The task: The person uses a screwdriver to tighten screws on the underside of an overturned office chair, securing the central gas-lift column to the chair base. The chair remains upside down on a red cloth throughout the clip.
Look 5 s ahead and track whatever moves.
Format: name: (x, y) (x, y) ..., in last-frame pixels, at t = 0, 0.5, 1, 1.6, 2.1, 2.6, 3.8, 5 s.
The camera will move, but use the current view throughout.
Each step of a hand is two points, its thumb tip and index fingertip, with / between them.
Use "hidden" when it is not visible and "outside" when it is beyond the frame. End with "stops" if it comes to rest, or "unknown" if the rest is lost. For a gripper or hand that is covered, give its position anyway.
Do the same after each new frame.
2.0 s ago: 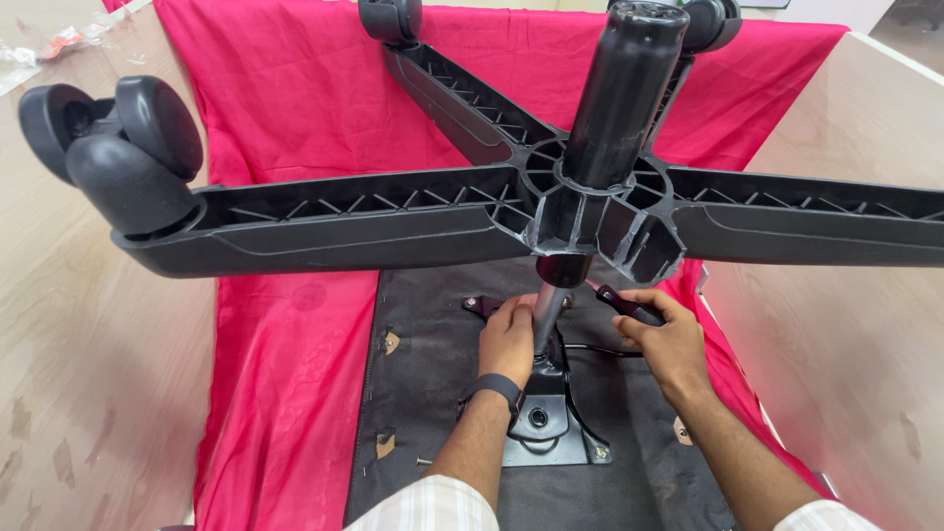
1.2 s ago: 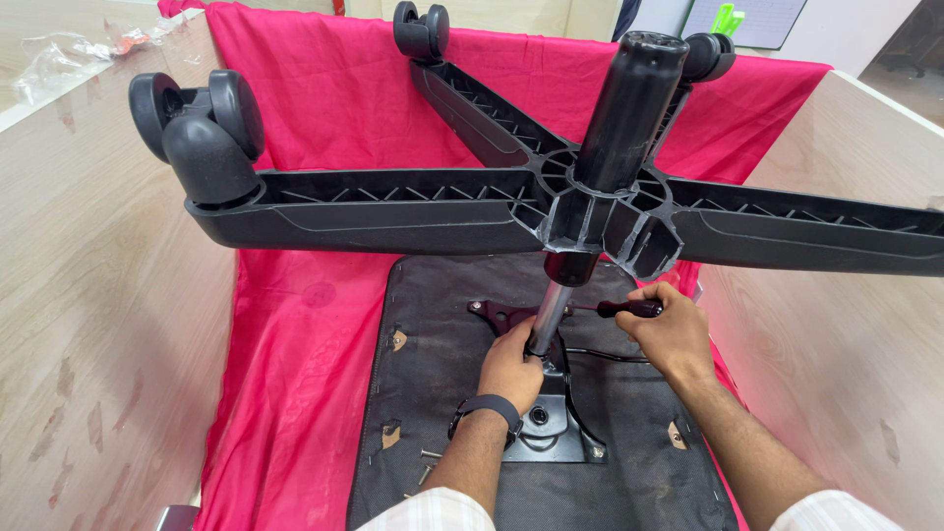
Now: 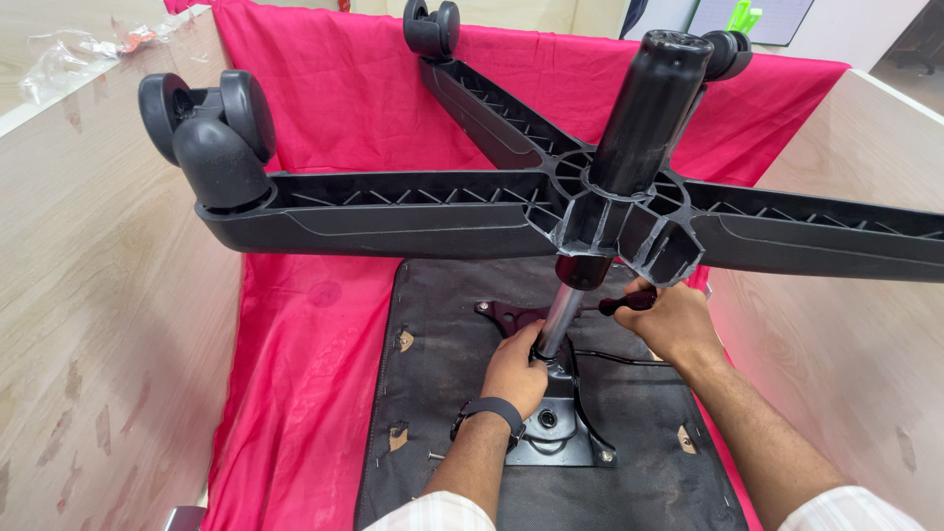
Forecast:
black-handled screwdriver: (614, 304) (614, 299) (609, 301) (608, 302) (607, 301) (604, 286) (604, 291) (615, 305)
right hand: (620, 318)/(629, 304) (615, 305)/(633, 288) (610, 309)/(626, 300) (612, 312)/(629, 296) (610, 308)/(627, 294) (617, 263)/(601, 272) (610, 277)/(614, 275) (615, 303)/(625, 297)

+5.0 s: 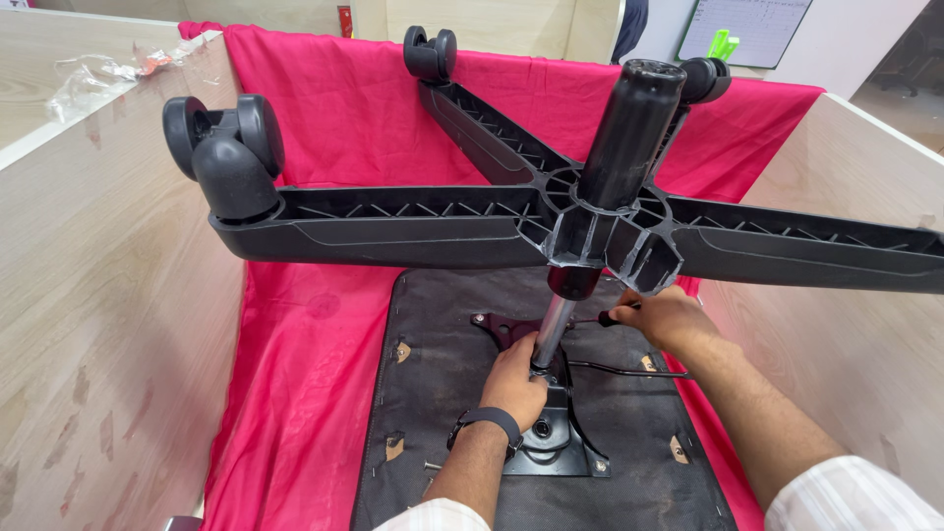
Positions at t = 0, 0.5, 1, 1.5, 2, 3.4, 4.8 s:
black-handled screwdriver: (608, 317) (594, 321) (599, 319) (599, 329) (600, 328) (613, 323) (611, 351)
right hand: (607, 314)/(617, 309) (602, 330)/(600, 311) (610, 329)/(606, 308) (599, 346)/(598, 324) (602, 336)/(604, 322) (638, 339)/(610, 312) (622, 370)/(619, 343)

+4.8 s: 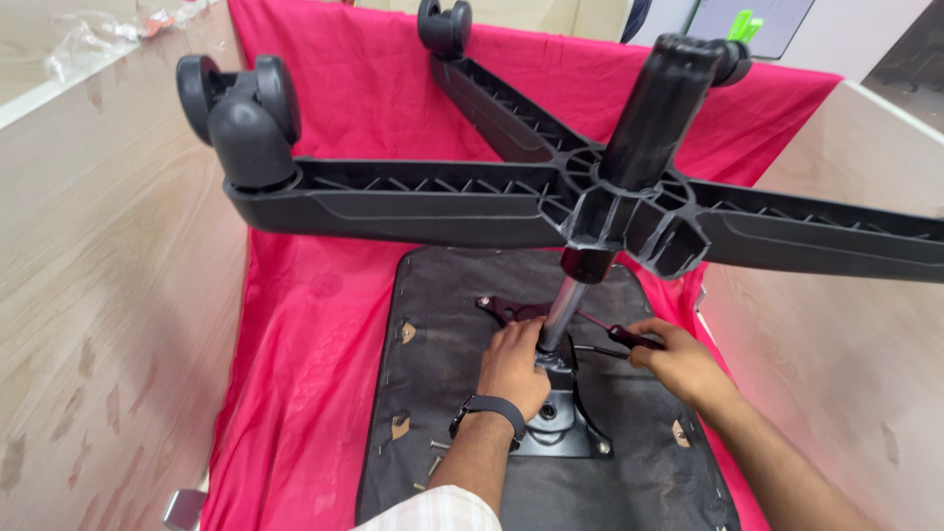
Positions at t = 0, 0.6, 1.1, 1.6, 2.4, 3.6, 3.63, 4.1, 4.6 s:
black-handled screwdriver: (619, 335) (636, 360) (622, 395) (555, 402) (543, 390) (511, 378) (515, 374) (524, 374) (512, 380)
left hand: (532, 366)/(538, 315) (479, 398)/(480, 372) (459, 392)/(478, 371) (479, 416)/(489, 389) (486, 413)/(498, 397) (515, 413)/(517, 387) (515, 412)/(516, 386) (516, 416)/(511, 399) (509, 419)/(505, 402)
right hand: (630, 354)/(628, 327) (643, 397)/(663, 370) (652, 417)/(666, 382) (566, 389)/(586, 364) (545, 377)/(562, 352) (510, 390)/(502, 342) (511, 388)/(504, 341) (507, 387)/(535, 332) (506, 391)/(503, 327)

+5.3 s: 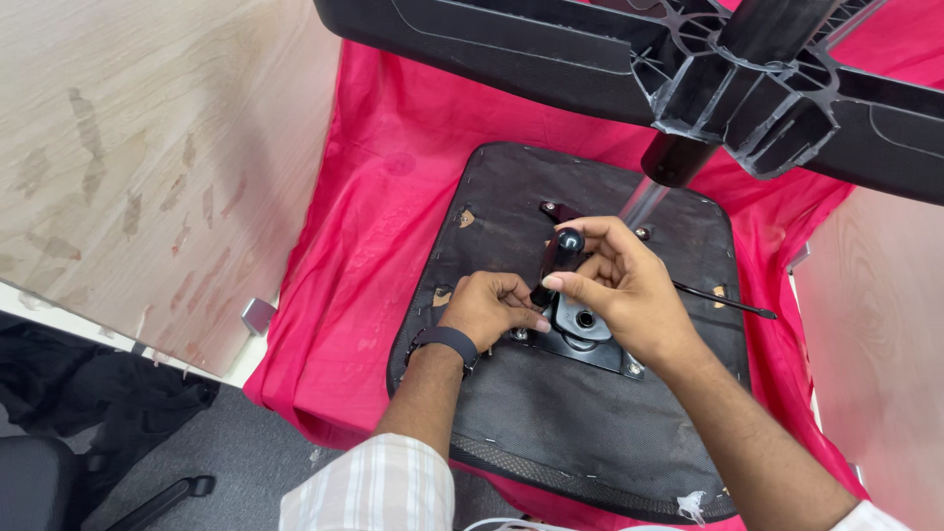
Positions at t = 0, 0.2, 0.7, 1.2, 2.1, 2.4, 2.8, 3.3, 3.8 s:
black-handled screwdriver: (553, 274) (550, 272) (560, 278) (597, 268) (611, 280) (663, 296) (738, 328) (741, 337) (728, 331)
left hand: (543, 324)/(530, 315) (538, 325)/(537, 315) (545, 335)/(539, 316) (528, 345)/(519, 334) (524, 337)/(526, 322) (567, 323)/(558, 316) (632, 377)/(625, 365) (653, 379)/(650, 371) (653, 373)/(646, 368)
right hand: (550, 279)/(557, 230) (560, 278)/(551, 231) (572, 289)/(561, 244) (607, 268)/(612, 225) (619, 275)/(630, 238) (677, 263)/(695, 239) (771, 305)/(786, 284) (766, 320)/(789, 298) (744, 318)/(763, 290)

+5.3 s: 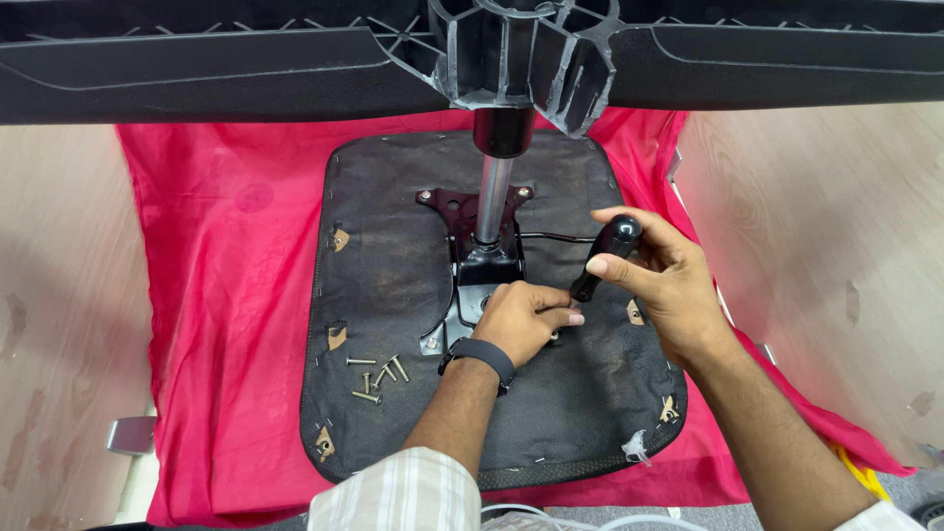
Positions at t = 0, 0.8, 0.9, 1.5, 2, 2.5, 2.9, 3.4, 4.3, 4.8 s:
left hand: (573, 321)/(571, 314) (578, 312)/(577, 297) (579, 315)/(576, 298) (581, 319)/(572, 310) (580, 323)/(576, 303) (579, 319)/(570, 306) (581, 320)/(571, 304) (577, 323)/(571, 308) (580, 323)/(577, 300) (565, 343)/(559, 329)
right hand: (591, 266)/(600, 218) (591, 254)/(606, 214) (596, 249)/(606, 215) (576, 256)/(601, 215) (594, 264)/(599, 223) (591, 248)/(615, 209) (593, 253)/(616, 219) (591, 260)/(629, 216) (588, 258)/(636, 223) (610, 245)/(660, 215)

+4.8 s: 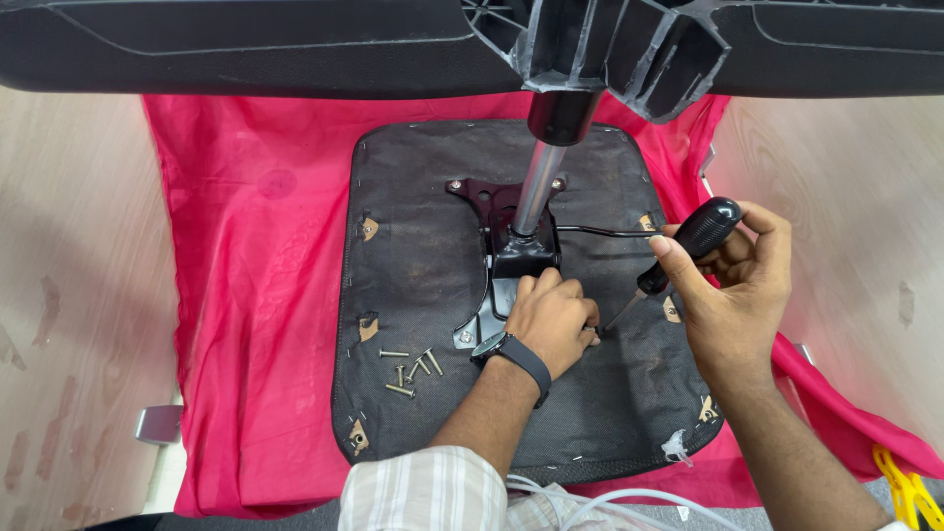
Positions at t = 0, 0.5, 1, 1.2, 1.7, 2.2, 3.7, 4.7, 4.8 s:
black-handled screwdriver: (659, 274) (676, 269) (670, 273) (668, 272) (674, 288) (652, 319) (646, 324) stops
left hand: (599, 340)/(592, 325) (586, 324)/(587, 313) (600, 340)/(600, 319) (590, 344)/(601, 336) (607, 343)/(602, 319) (603, 346)/(594, 334) (582, 343)/(583, 327) (605, 348)/(592, 316) (608, 348)/(594, 315)
right hand: (663, 241)/(718, 212) (682, 234)/(738, 205) (674, 237)/(727, 208) (672, 237)/(722, 207) (673, 244)/(713, 225) (649, 268)/(658, 261) (636, 275)/(653, 270) stops

